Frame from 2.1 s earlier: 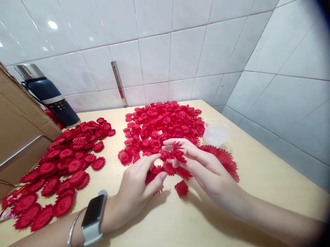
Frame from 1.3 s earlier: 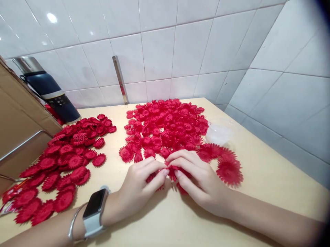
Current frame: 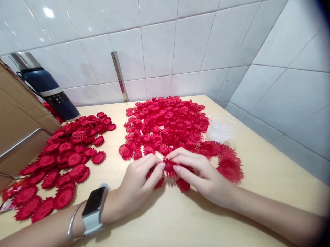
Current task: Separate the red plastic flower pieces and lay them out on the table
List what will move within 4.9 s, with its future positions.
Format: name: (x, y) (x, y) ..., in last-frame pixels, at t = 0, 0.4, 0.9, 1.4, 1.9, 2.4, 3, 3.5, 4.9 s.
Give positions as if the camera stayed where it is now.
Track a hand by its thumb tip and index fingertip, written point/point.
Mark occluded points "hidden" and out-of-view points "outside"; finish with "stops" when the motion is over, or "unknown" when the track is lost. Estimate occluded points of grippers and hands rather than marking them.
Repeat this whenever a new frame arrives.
red spiky plastic flower piece: (170, 167) (169, 167) (170, 162) (170, 164) (171, 165) (169, 165) (166, 161) (166, 162) (169, 162)
small red flower piece: (184, 185) (184, 185) (184, 185) (184, 185) (184, 185) (185, 193) stops
left hand: (162, 165)/(159, 178) (161, 163)/(157, 178) (161, 164)/(157, 180) (164, 170)/(162, 183) (168, 174)/(173, 170) (164, 170)/(167, 175) (153, 158)/(153, 162) (169, 185)/(165, 160) (169, 172)/(171, 172)
right hand: (174, 166)/(169, 178) (172, 174)/(177, 187) (175, 161)/(179, 177) (171, 164)/(186, 182) (170, 168)/(187, 189) (170, 171)/(186, 191) (174, 163)/(196, 177) (172, 182)/(163, 179) (171, 170)/(174, 174)

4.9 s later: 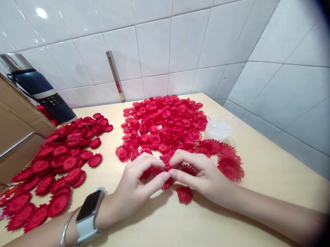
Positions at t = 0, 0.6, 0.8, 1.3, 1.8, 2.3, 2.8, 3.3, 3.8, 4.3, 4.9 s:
left hand: (167, 174)/(170, 174) (160, 166)/(162, 170) (157, 164)/(160, 170) (156, 170)/(161, 177) (154, 165)/(158, 171) (154, 163)/(157, 169) (163, 170)/(167, 176) (165, 173)/(166, 179) (163, 172)/(165, 180) (166, 177)/(164, 183) (159, 175)/(158, 188)
right hand: (169, 171)/(173, 176) (173, 163)/(174, 171) (179, 151)/(181, 159) (183, 148)/(184, 156) (180, 148)/(181, 157) (177, 151)/(185, 153) (169, 170)/(175, 178) (171, 171)/(175, 181) (172, 171)/(175, 181) (173, 174)/(176, 184) (177, 158)/(180, 165)

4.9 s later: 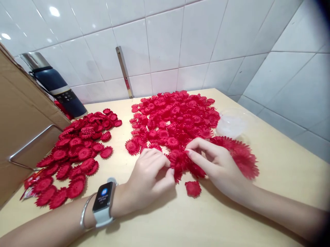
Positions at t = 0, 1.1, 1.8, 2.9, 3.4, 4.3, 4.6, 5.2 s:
left hand: (169, 168)/(167, 179) (160, 156)/(159, 167) (170, 161)/(172, 166) (171, 162)/(174, 172) (171, 161)/(175, 168) (172, 162)/(174, 170) (171, 161)/(174, 168) (173, 163)/(173, 170)
right hand: (187, 152)/(190, 159) (190, 143)/(191, 154) (181, 159)/(182, 162) (181, 159)/(179, 166) (181, 155)/(181, 163) (181, 157)/(178, 165) (180, 158)/(179, 165) (180, 162)/(178, 165)

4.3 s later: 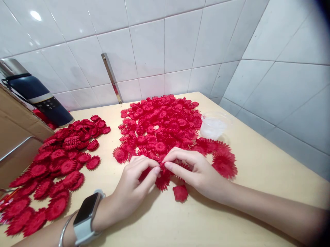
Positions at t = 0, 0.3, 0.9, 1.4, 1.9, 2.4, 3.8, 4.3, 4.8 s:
left hand: (158, 169)/(161, 178) (158, 168)/(160, 176) (160, 171)/(160, 177) (160, 173)/(159, 179) (157, 170)/(157, 178) (149, 165)/(148, 174) (161, 174)/(164, 175) (160, 174)/(164, 179) (159, 172)/(164, 176)
right hand: (166, 164)/(164, 172) (166, 164)/(165, 172) (165, 169)/(164, 172) (167, 168)/(164, 175) (174, 158)/(177, 165) (179, 144)/(181, 149) (170, 167)/(168, 173) (168, 168)/(168, 171) (169, 168)/(166, 174)

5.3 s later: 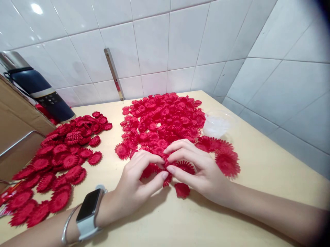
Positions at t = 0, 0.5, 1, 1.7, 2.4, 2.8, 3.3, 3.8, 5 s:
left hand: (163, 171)/(165, 169) (160, 169)/(162, 169) (160, 170)/(165, 172) (162, 172)/(169, 176) (161, 168)/(163, 172) (162, 169)/(164, 175) stops
right hand: (170, 167)/(169, 169) (170, 168)/(167, 172) (172, 167)/(168, 170) (170, 163)/(172, 171) (170, 166)/(170, 173) (171, 166)/(172, 174) (170, 165)/(171, 176) (169, 170)/(170, 175) (173, 168)/(176, 181)

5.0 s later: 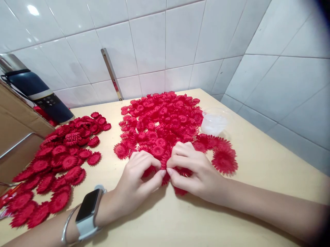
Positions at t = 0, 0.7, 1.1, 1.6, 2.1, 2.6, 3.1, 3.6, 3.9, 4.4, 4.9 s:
red spiky plastic flower piece: (164, 163) (164, 164) (163, 160) (162, 159) (169, 164) (167, 163) (162, 155) (160, 155) (165, 164) (168, 167) (170, 167)
left hand: (162, 171)/(162, 176) (156, 167)/(158, 172) (147, 158)/(149, 165) (143, 155)/(145, 162) (155, 174)/(158, 184) (157, 182)/(165, 190) (155, 162)/(158, 168) (151, 162)/(156, 166) (156, 184)/(166, 188) (164, 187)/(173, 192) (165, 187)/(176, 192)
right hand: (171, 167)/(174, 179) (172, 165)/(182, 178) (179, 154)/(188, 165) (181, 156)/(192, 166) (181, 154)/(190, 163) (182, 148)/(189, 158) (176, 152)/(185, 164) (175, 160)/(177, 171) (175, 156)/(178, 166) (174, 157)/(172, 165) (172, 156)/(173, 165)

